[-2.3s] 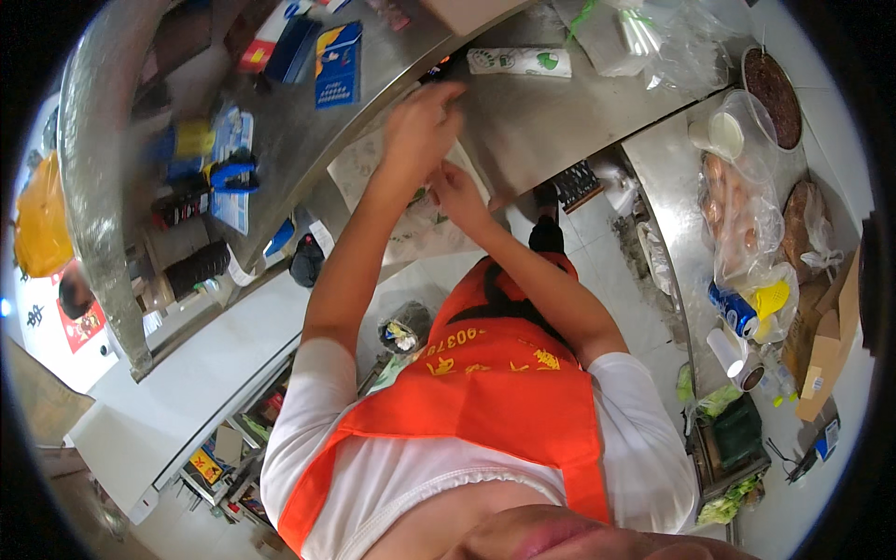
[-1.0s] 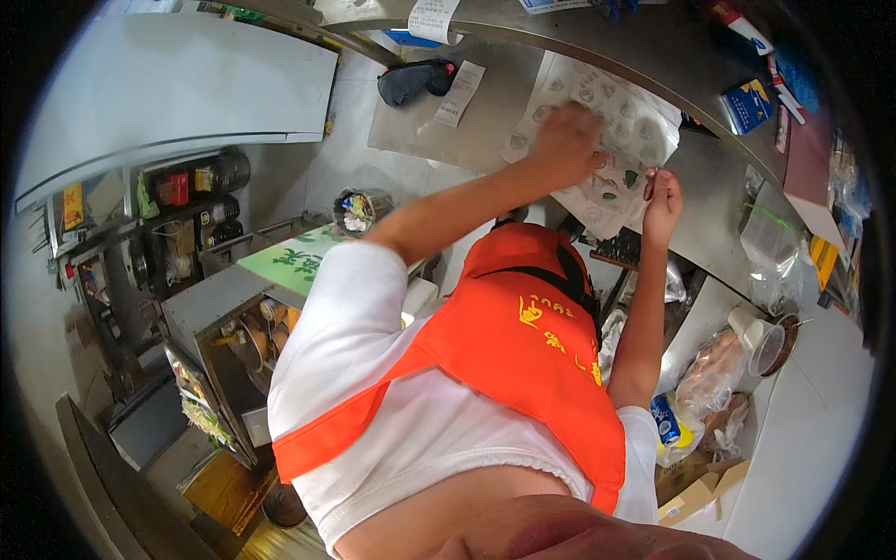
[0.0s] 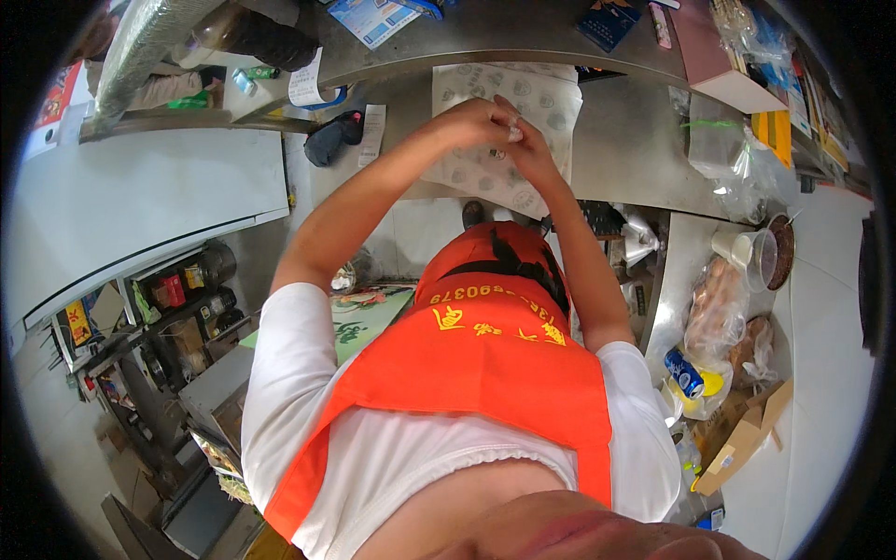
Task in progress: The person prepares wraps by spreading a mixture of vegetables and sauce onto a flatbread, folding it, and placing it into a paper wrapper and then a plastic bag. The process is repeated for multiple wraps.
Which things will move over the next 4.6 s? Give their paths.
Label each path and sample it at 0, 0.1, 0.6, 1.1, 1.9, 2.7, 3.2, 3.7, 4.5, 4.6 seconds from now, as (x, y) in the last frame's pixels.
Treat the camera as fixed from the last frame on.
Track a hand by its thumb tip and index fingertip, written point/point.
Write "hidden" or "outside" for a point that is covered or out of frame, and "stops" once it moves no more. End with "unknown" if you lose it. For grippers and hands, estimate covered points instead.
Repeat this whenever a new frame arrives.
paper-wrapped wrap: (496, 148) (497, 152) (504, 100) (502, 106) (501, 114) (512, 127) (512, 127) (508, 109) hidden hidden
clear plastic bag with green print: (507, 141) (511, 141) (507, 113) (489, 116) (507, 109) (516, 120) (516, 120) (519, 103) hidden hidden
yellow takeaway bag with black handles: (770, 133) (770, 133) (770, 133) (770, 133) (765, 102) (797, 190) (601, 163) (597, 165) (491, 132) (488, 121)
left hand: (518, 139)/(509, 140) (521, 140)/(511, 143) (472, 114)/(482, 113) (484, 112)/(474, 115) (488, 141)/(478, 103) (556, 143)/(558, 134) (588, 177)/(572, 188) (519, 135)/(514, 83) (523, 145)/(521, 126) (502, 165)/(501, 149)
right hand: (499, 137)/(495, 118) (505, 142)/(495, 131) (562, 129)/(553, 122) (497, 122)/(493, 106) (771, 90)/(768, 89) (780, 169)/(774, 160) (584, 197)/(588, 199) (623, 159)/(618, 140) (525, 196)/(508, 194) (517, 181)/(507, 180)

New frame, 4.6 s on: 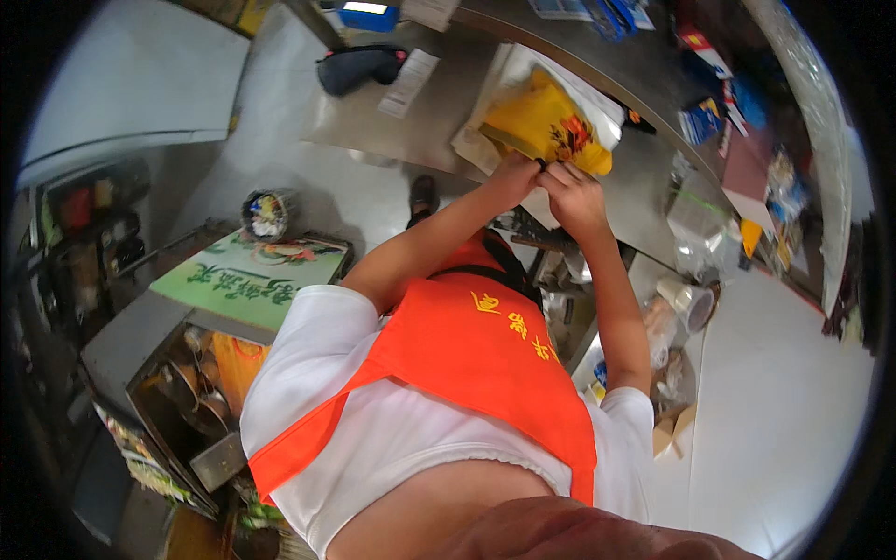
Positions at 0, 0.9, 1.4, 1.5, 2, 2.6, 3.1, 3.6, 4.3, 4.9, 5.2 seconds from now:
yellow takeaway bag with black handles: (549, 126) (539, 144) (539, 144) (539, 144) (539, 144) (536, 134) (531, 136) (569, 138) (561, 137) (557, 148) (577, 137)
white paper receipt: (407, 83) (388, 88) (373, 38) (376, 39) (377, 57) (437, 130) (449, 129) (495, 83) (516, 91) (480, 77) (506, 130)
left hand: (537, 168)/(543, 154) (391, 81)/(391, 76) (358, 45)/(371, 47) (365, 43)/(376, 45) (381, 70)/(387, 64) (444, 116)/(445, 104) (470, 119)/(454, 111) (511, 68)/(511, 70) (530, 64)/(533, 66) (497, 54)/(503, 55) (529, 126)/(531, 123)
right hand: (553, 190)/(547, 187) (421, 62)/(416, 66) (378, 14)/(380, 7) (378, 13)/(380, 6) (391, 44)/(393, 36) (524, 186)/(537, 181) (531, 188)/(569, 173) (608, 186)/(616, 177) (575, 173)/(571, 154) (590, 210)/(600, 209) (614, 180)/(619, 183)

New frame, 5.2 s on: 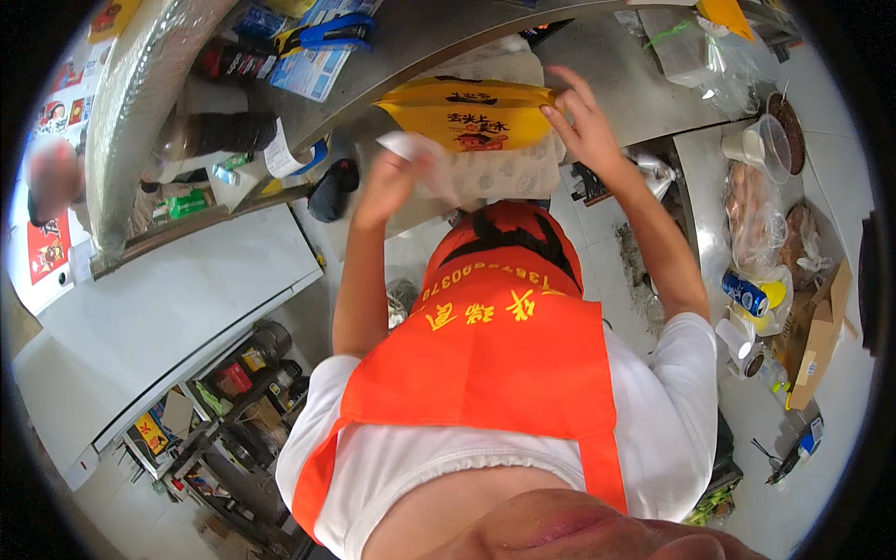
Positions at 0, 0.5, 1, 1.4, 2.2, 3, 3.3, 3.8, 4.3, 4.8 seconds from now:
yellow takeaway bag with black handles: (470, 115) (454, 110) (467, 119) (451, 122) (448, 134) (461, 126) (464, 149) (469, 158) (476, 134) (486, 147)
white paper receipt: (424, 164) (529, 139) (524, 132) (512, 132) (523, 152) (515, 123) (517, 178) (497, 194) (461, 163) hidden
blue stapler: (329, 35) (329, 35) (368, 30) (466, 66) (523, 108) (336, 37) stops
left hand: (426, 151)/(431, 142) (533, 122)/(525, 125) (386, 50)/(370, 18) (456, 85)/(460, 31) (513, 122)/(517, 101) (351, 49)/(323, 29) (470, 162)/(494, 175) (460, 162)/(466, 155) (398, 118)/(411, 112) (480, 121)/(480, 100)
right hand: (544, 109)/(553, 107) (535, 113)/(546, 84) (539, 104)/(541, 96) (529, 101)/(531, 94) (522, 116)/(530, 103) (523, 101)/(521, 91) (532, 149)/(521, 137) (478, 136)/(475, 126) (481, 62)/(470, 70) (478, 88)/(449, 70)

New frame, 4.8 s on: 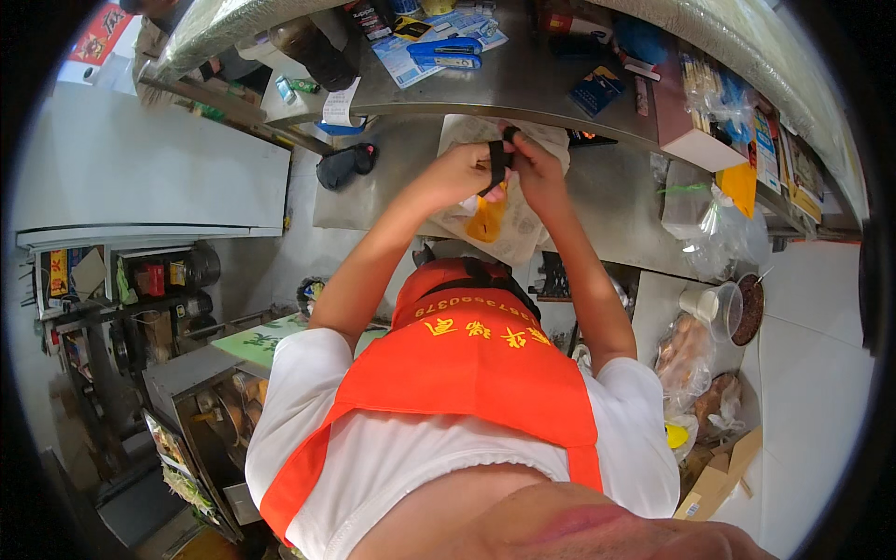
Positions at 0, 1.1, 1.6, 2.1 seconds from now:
yellow takeaway bag with black handles: (487, 203) (474, 197) (653, 3) outside
left hand: (501, 175)/(509, 162) (465, 176)/(458, 173) (401, 224)/(405, 175) (404, 247)/(422, 227)
right hand: (512, 153)/(501, 128) (523, 182)/(523, 171) unknown

